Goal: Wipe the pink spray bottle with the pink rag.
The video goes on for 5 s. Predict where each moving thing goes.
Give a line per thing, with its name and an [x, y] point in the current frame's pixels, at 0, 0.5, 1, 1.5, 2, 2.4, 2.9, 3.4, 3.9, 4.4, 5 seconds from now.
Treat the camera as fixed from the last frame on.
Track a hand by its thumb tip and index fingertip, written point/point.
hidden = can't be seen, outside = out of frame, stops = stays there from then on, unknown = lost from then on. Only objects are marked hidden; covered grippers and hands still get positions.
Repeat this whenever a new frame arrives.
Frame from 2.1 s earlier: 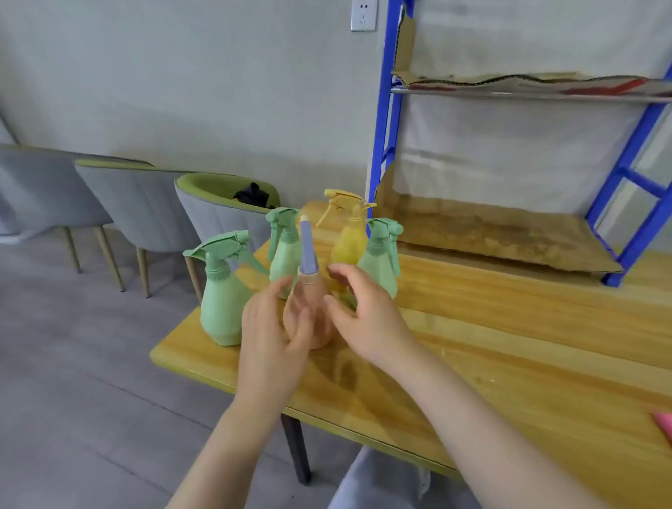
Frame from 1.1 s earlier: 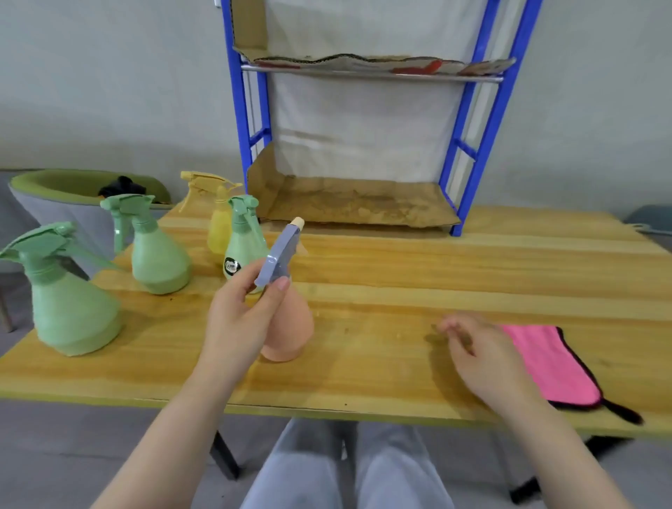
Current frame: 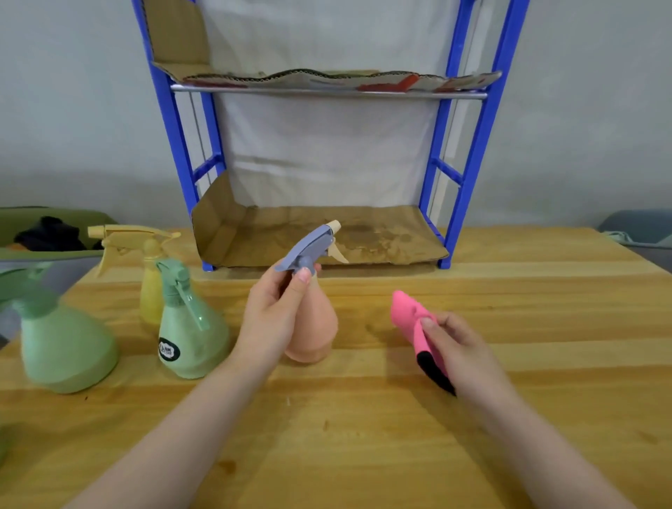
pink spray bottle: [311, 313] [310, 311] [309, 302] [281, 298] [284, 298] [316, 315] [329, 301] [317, 303] [292, 291] [302, 298] [314, 301]
pink rag with black trim: [418, 334] [346, 317] [327, 325] [318, 325] [322, 327] [324, 335] [327, 317] [322, 333] [321, 326] [324, 332] [330, 324]
left hand: [305, 269]/[313, 253] [306, 288]/[313, 272] [305, 286]/[319, 277] [261, 259]/[277, 254] [253, 253]/[273, 250] [314, 286]/[325, 285] [338, 304]/[341, 273] [325, 298]/[320, 275] [269, 263]/[272, 253] [308, 288]/[310, 267] [321, 290]/[325, 272]
right hand: [424, 319]/[420, 333] [345, 299]/[321, 284] [305, 316]/[309, 275] [305, 316]/[312, 273] [312, 315]/[313, 271] [308, 316]/[308, 300] [321, 294]/[329, 273] [307, 315]/[315, 271] [305, 321]/[325, 263] [303, 320]/[305, 274] [315, 306]/[323, 273]

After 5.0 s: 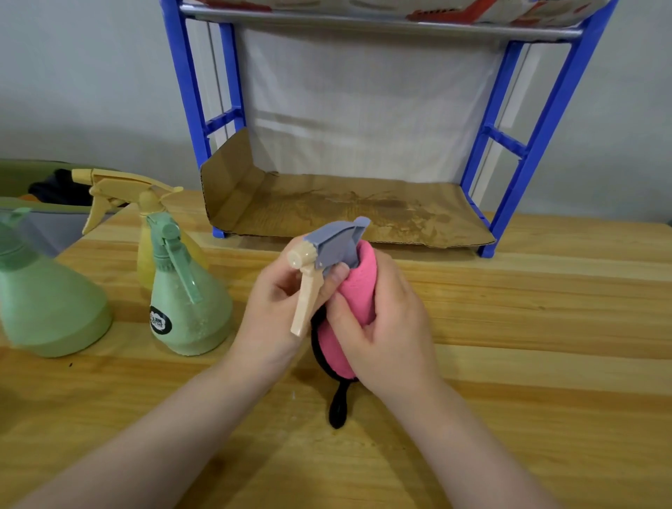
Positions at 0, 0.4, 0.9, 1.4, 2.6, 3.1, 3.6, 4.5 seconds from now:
pink spray bottle: [334, 281] [325, 273] [300, 259] [340, 288] [318, 265] [306, 263] [342, 280] [318, 267]
pink rag with black trim: [349, 310] [336, 310] [346, 312] [343, 328] [332, 309] [343, 315] [341, 318] [329, 313]
left hand: [344, 268]/[351, 245] [323, 256]/[334, 242] [247, 208]/[257, 187] [339, 271]/[344, 245] [299, 235]/[306, 210] [274, 217]/[283, 211] [336, 265]/[359, 247] [289, 234]/[309, 224]
right hand: [334, 288]/[347, 247] [316, 298]/[340, 236] [343, 292]/[355, 241] [324, 303]/[328, 271] [314, 303]/[352, 235] [330, 302]/[355, 238] [330, 294]/[337, 251] [314, 303]/[350, 244]

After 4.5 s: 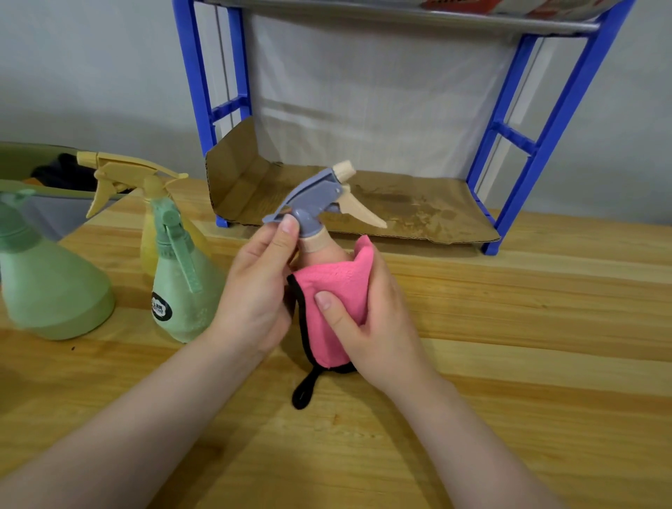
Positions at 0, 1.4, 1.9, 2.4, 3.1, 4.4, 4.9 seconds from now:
pink spray bottle: [322, 257] [343, 276] [321, 276] [313, 299] [316, 301] [320, 271] [324, 288]
pink rag with black trim: [332, 304] [338, 313] [350, 317] [365, 313] [400, 312] [363, 278] [368, 278]
left hand: [295, 223]/[315, 214] [349, 272]/[358, 232] [246, 183]/[257, 180] [330, 250]/[311, 213] [318, 244]/[337, 238] [337, 257]/[323, 274] [330, 241]/[344, 228]
right hand: [317, 294]/[355, 236] [325, 283]/[326, 251] [340, 284]/[353, 261] [359, 274]/[370, 266] [397, 294]/[407, 258] [364, 212]/[376, 233] [370, 224]/[390, 212]

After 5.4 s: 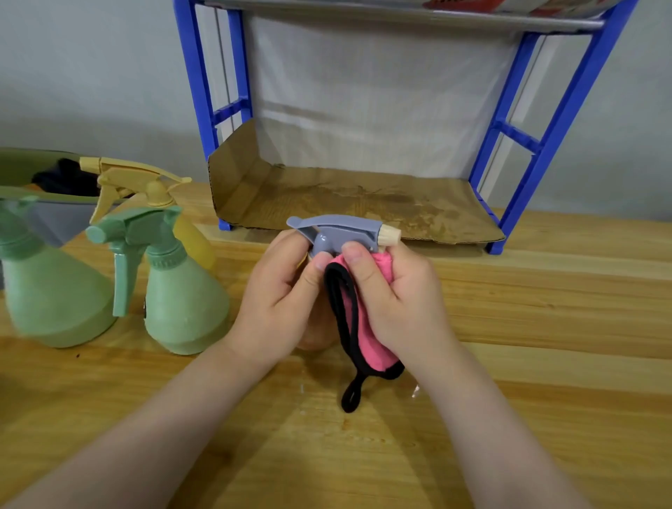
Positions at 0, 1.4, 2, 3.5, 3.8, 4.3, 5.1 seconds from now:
pink spray bottle: [322, 294] [311, 287] [342, 307] [330, 259] [341, 272] [331, 268] [319, 254]
pink rag with black trim: [364, 310] [352, 298] [395, 290] [369, 254] [386, 246] [371, 254] [365, 274]
left hand: [326, 243]/[345, 233] [312, 238]/[333, 227] [339, 264]/[355, 245] [318, 251]/[326, 247] [366, 272]/[349, 255] [349, 274]/[334, 266] [342, 257]/[333, 248]
right hand: [347, 241]/[339, 254] [357, 215]/[328, 253] [410, 203]/[383, 259] [354, 228]/[371, 220] [389, 218]/[384, 229] [349, 235]/[382, 248] [337, 240]/[358, 233]

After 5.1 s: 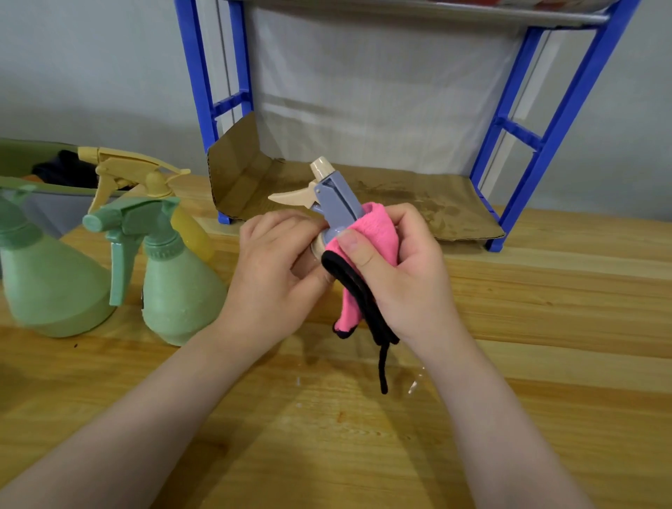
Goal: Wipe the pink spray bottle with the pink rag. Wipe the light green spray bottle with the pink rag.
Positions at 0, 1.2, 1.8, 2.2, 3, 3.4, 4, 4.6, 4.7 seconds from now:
pink spray bottle: [318, 247] [291, 238] [304, 251] [302, 257] [421, 282] [506, 285] [536, 291] [533, 284] [533, 284]
pink rag with black trim: [363, 268] [358, 268] [329, 334] [351, 308] [464, 362] [591, 363] [664, 385] [529, 357] [484, 352]
left hand: [340, 250]/[332, 242] [236, 190]/[266, 174] [289, 214]/[291, 205] [276, 207]/[296, 202] [433, 226]/[444, 223] [559, 241]/[517, 249] [575, 252]/[556, 260] [461, 298]/[464, 287] [399, 309]/[410, 302]
right hand: [335, 232]/[357, 226] [383, 230]/[343, 221] [345, 247]/[317, 276] [357, 238]/[338, 272] [429, 268]/[415, 307] [606, 286]/[574, 313] [667, 386]/[630, 327] [513, 337]/[540, 307] [470, 329]/[493, 300]

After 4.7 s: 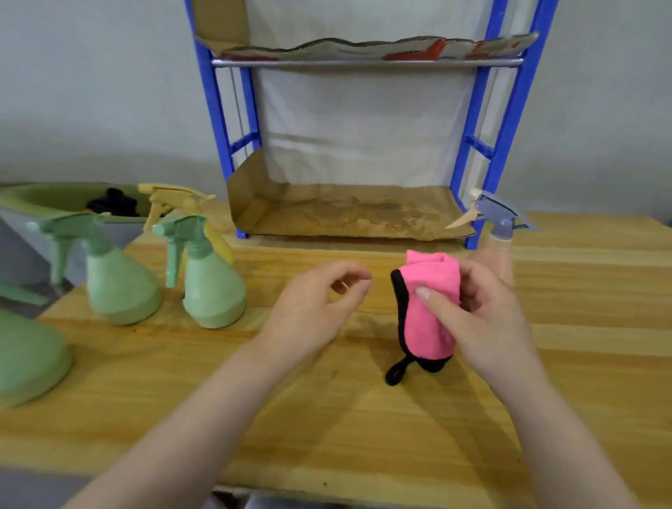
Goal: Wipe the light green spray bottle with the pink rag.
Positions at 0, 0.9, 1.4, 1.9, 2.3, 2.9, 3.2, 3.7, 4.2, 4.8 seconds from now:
pink rag with black trim: [426, 307] [278, 291] [323, 277] [359, 278] [349, 281] [344, 277] [346, 280] [347, 292] [352, 276] [336, 288]
light green spray bottle with black sticker: [210, 279] [211, 279] [243, 248] [331, 272] [336, 278] [306, 249] [315, 252] [338, 291] [346, 268] [301, 251]
left hand: [368, 283]/[376, 278] [200, 254]/[181, 237] [227, 209]/[241, 199] [336, 238]/[338, 231] [344, 247]/[353, 234] [267, 207]/[286, 197] [285, 206]/[303, 204] [339, 239]/[358, 236] [356, 260]/[358, 234] [261, 209]/[281, 203]
right hand: [418, 293]/[429, 269] [278, 267]/[281, 265] [332, 256]/[322, 242] [353, 256]/[348, 239] [343, 263]/[339, 247] [338, 259]/[344, 231] [344, 259]/[343, 234] [336, 266]/[336, 246] [336, 264]/[353, 235] [321, 285]/[347, 233]

